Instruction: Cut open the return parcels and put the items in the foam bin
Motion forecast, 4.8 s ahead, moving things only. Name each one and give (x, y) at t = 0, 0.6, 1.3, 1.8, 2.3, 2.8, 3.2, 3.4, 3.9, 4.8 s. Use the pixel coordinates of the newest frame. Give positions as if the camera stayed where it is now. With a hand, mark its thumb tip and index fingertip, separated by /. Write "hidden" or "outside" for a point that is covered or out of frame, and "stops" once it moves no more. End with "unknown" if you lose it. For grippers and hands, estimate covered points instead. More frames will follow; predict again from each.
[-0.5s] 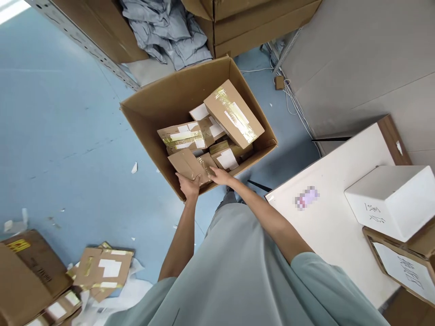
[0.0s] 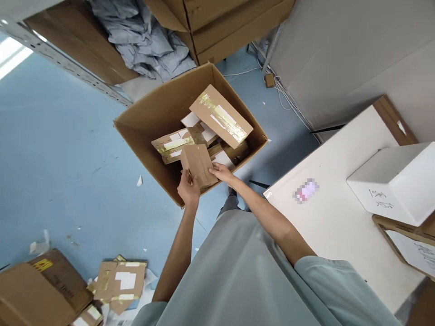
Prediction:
small taped cardboard parcel: (198, 166) (322, 197) (335, 226) stops
large cardboard parcel with yellow tape: (221, 116) (221, 116) (221, 116) (221, 116) (220, 115) (218, 119) (211, 124) (219, 123) (314, 170) (356, 218)
left hand: (195, 176)/(186, 166) (317, 212)/(314, 197) (314, 220)/(313, 211) (268, 191)/(263, 183) unknown

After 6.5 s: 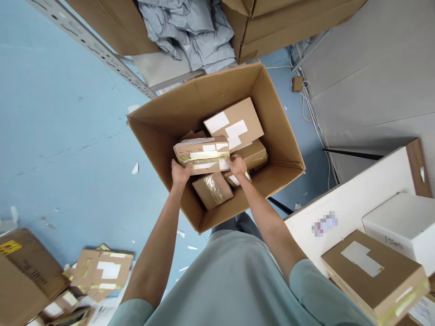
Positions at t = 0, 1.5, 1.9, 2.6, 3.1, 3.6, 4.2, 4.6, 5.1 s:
small taped cardboard parcel: (349, 300) (349, 300) (349, 300) (349, 300) (349, 300) (349, 300) (375, 301) (389, 317) outside
large cardboard parcel with yellow tape: (374, 276) (374, 276) (374, 276) (374, 276) (374, 276) (374, 276) (378, 274) (384, 290) (381, 289)
oblong taped parcel with white labels: (203, 156) (356, 265) (354, 264) (354, 264) (354, 264) (354, 264) (368, 261) (379, 279) (377, 279)
left hand: (193, 164)/(182, 158) (362, 308)/(346, 290) (347, 278)/(332, 261) (255, 214)/(252, 207) (325, 243)/(319, 235) (350, 278)/(340, 255) (362, 279)/(348, 254) (376, 298)/(360, 272) (373, 298)/(359, 274)
right hand: (225, 158)/(230, 158) (378, 268)/(375, 258) (359, 262)/(355, 251) (276, 223)/(273, 214) (327, 289)/(322, 280) unknown

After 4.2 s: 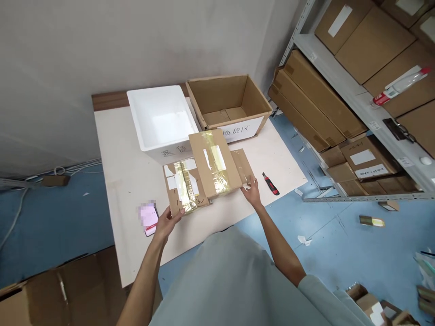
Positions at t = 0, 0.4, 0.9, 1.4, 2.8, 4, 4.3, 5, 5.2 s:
small taped cardboard parcel: (243, 168) (257, 156) (264, 149) (270, 148) stops
large cardboard parcel with yellow tape: (215, 163) (235, 155) (241, 152) (246, 150) (239, 154) stops
oblong taped parcel with white labels: (185, 186) (206, 174) (213, 170) (212, 179) (201, 221) (199, 210) (196, 204) (192, 202) (194, 206)
left hand: (186, 209)/(180, 203) (210, 194)/(202, 190) (221, 187)/(209, 188) (212, 201)/(204, 200) (188, 249)/(176, 229) (192, 236)/(186, 232) (179, 234)/(174, 227) (183, 228)/(173, 217) (182, 232)/(174, 221)
right hand: (240, 185)/(250, 174) (258, 172)/(262, 163) (266, 167)/(268, 159) (257, 165)/(258, 153) unknown

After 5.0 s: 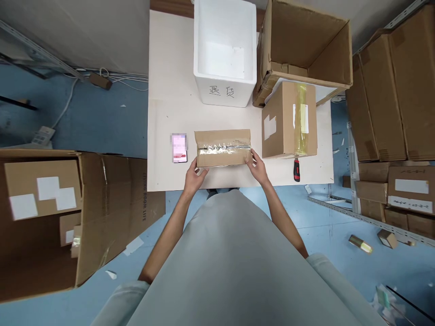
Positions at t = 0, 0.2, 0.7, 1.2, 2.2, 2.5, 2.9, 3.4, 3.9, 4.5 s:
small taped cardboard parcel: (331, 127) (331, 127) (331, 127) (331, 127) (331, 127) (331, 127) (331, 127) (331, 127) (313, 126) (302, 123)
large cardboard parcel with yellow tape: (290, 120) (290, 120) (290, 120) (290, 120) (290, 120) (290, 120) (290, 120) (294, 123) (286, 122) (273, 116)
oblong taped parcel with white labels: (223, 149) (225, 153) (234, 160) (219, 158) (219, 167) (219, 170) (219, 161) stops
left hand: (209, 168)/(201, 154) (210, 170)/(203, 158) (239, 184)/(238, 165) (205, 174)/(198, 160) (195, 170)/(193, 169) (194, 179)/(194, 175) (194, 162)/(195, 163) (245, 146)/(238, 133) (291, 142)/(277, 127) (257, 139)/(245, 133)
right hand: (245, 158)/(249, 147) (250, 162)/(251, 153) (261, 169)/(262, 164) (243, 169)/(246, 159) (244, 161)/(244, 164) (245, 172)/(244, 172) (246, 157)/(245, 162) (305, 149)/(302, 146) (307, 138)/(306, 136) (297, 151)/(297, 151)

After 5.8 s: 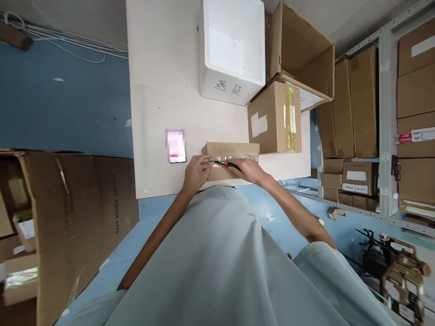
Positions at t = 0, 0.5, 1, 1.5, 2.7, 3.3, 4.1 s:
red and black utility knife: (230, 165) (219, 160) (262, 163) (262, 168) (264, 161) (250, 158) (238, 172)
left hand: (211, 164)/(212, 157) (210, 164)/(211, 156) (211, 163)/(211, 157) (215, 161)/(213, 156) (205, 164)/(201, 161) (209, 158)/(200, 145) (219, 155)/(210, 147)
right hand: (230, 167)/(227, 165) (228, 161)/(224, 161) (268, 164)/(264, 166) (269, 168)/(264, 168) (267, 161)/(260, 158) (254, 158)/(248, 153) (241, 175)/(234, 165)

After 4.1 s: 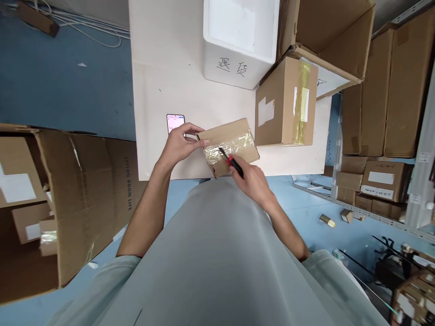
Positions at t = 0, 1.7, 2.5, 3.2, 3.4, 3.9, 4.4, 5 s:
oblong taped parcel with white labels: (228, 147) (227, 146) (230, 146) (232, 141) (232, 139) (229, 140) (229, 143) (200, 149)
red and black utility knife: (233, 163) (213, 175) (260, 154) (263, 155) (260, 153) (256, 147) (257, 162) (240, 159)
left hand: (212, 142)/(203, 133) (206, 139)/(203, 134) (204, 145)/(202, 146) (249, 151)/(253, 144) (249, 152)/(254, 144) (249, 153)/(256, 144) (246, 152)/(252, 143) (194, 160)/(189, 137)
right hand: (233, 166)/(229, 155) (219, 189)/(214, 174) (260, 155)/(258, 149) (264, 158)/(262, 148) (262, 155)/(260, 146) (257, 157)/(258, 140) (262, 172)/(260, 163) (239, 151)/(238, 148)

